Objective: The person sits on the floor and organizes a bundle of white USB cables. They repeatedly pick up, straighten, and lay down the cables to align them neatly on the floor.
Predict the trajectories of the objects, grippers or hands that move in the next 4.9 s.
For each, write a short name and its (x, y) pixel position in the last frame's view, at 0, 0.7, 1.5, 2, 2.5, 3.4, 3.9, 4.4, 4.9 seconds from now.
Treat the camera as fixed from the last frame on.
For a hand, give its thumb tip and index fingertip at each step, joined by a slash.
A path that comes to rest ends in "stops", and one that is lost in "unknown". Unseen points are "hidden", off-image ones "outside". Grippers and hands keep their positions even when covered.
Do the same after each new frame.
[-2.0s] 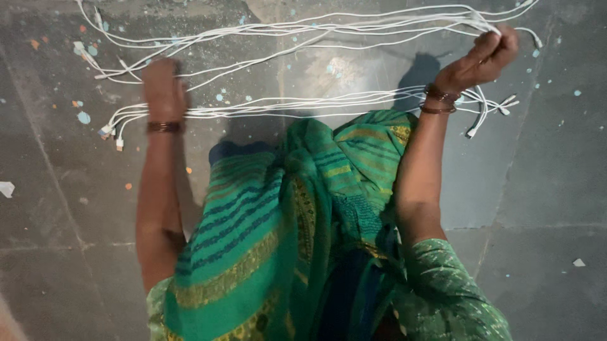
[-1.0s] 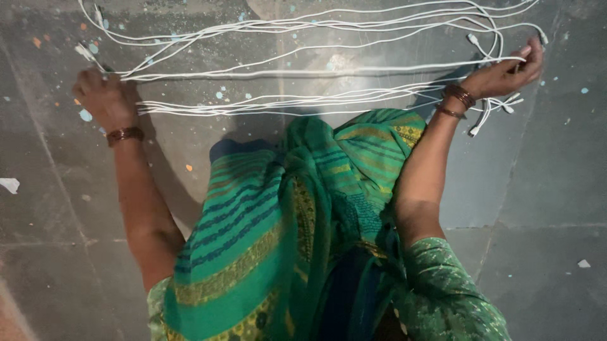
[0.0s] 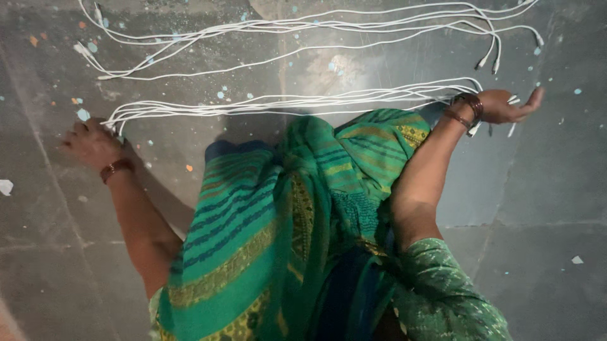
white USB cable: (319, 47) (319, 47) (314, 43) (317, 34) (313, 29) (317, 50) (319, 56) (319, 87) hidden
left hand: (101, 131)/(98, 123) (122, 96)/(112, 83) (169, 71)/(171, 62) (182, 79)/(181, 73) (162, 67)/(160, 65) (94, 86)/(95, 85) (116, 88)/(118, 87) (128, 103)/(130, 98) (150, 85)/(143, 82)
right hand: (509, 102)/(542, 92) (504, 75)/(535, 82) (402, 28)/(405, 29) (405, 31)/(407, 21) (420, 14)/(419, 10) (505, 28)/(508, 16) (521, 51)/(556, 39) (515, 79)/(549, 86) (509, 57)/(536, 57)

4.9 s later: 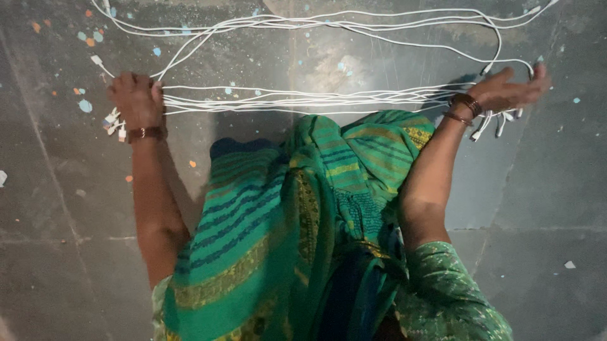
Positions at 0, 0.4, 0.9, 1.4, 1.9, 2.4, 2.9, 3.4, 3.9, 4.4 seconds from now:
white USB cable: hidden hidden (318, 27) (319, 32) (321, 36) (322, 38) (317, 39) (315, 36) (305, 52) (314, 84)
white USB cable: (303, 17) (303, 17) (301, 7) (304, 3) stops
left hand: (155, 88)/(149, 85) (159, 79)/(158, 74) (135, 40)/(133, 37) (203, 71)/(207, 54) (236, 68)/(246, 53) (247, 51)/(249, 46) (166, 56)/(168, 53) (142, 45)/(141, 51) (75, 74)/(74, 73) (104, 99)/(103, 101)
right hand: (514, 69)/(541, 70) (447, 33)/(455, 19) (385, 33)/(383, 29) (376, 39)/(381, 36) (354, 43)/(357, 42) (365, 32)/(371, 31) (465, 26)/(468, 25) (478, 34)/(485, 40) (477, 48)/(489, 51) (499, 79)/(511, 66)

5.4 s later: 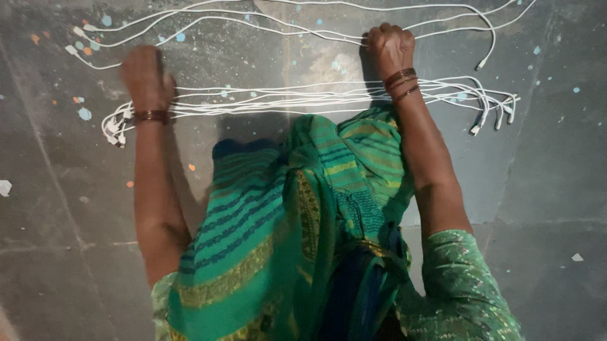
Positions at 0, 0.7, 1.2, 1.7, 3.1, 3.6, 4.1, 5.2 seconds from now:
white USB cable: (303, 32) (303, 33) (302, 28) (311, 72) hidden hidden hidden hidden
white USB cable: (294, 26) (294, 26) (294, 26) (294, 26) (301, 26) (288, 55) (305, 40) hidden
left hand: (166, 75)/(157, 57) (251, 48)/(259, 25) (157, 56)/(153, 58) (122, 84)/(122, 92) (186, 83)/(180, 61) (266, 60)/(274, 33) (149, 65)/(144, 68) (119, 113)/(116, 111)
right hand: (371, 41)/(374, 40) (373, 37)/(371, 35) (436, 11)/(443, 13) (500, 56)/(508, 46) (425, 18)/(425, 14) (460, 32)/(456, 28) (488, 23)/(487, 22) (452, 45)/(476, 23)

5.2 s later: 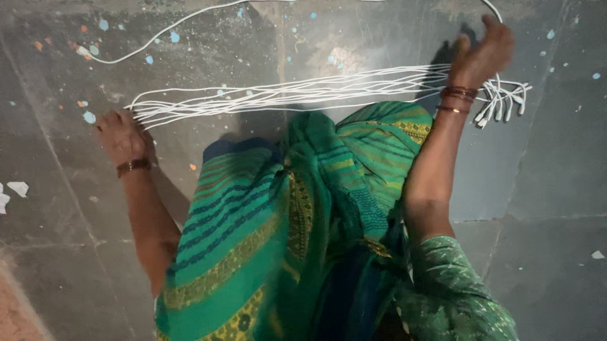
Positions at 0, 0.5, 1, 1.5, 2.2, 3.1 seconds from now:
white USB cable: (289, 1) (289, 1) (286, 3) (179, 13) (261, 78) (312, 85)
left hand: (128, 122)/(126, 119) (147, 94)/(134, 76) (204, 77)/(199, 50) (235, 70)/(230, 38) (271, 82)/(268, 79) (175, 101)/(170, 92)
right hand: (460, 42)/(484, 20) (457, 29)/(496, 9) (470, 39)/(492, 30) (442, 21)/(439, 11) (486, 26)/(488, 16) (445, 52)/(451, 43)

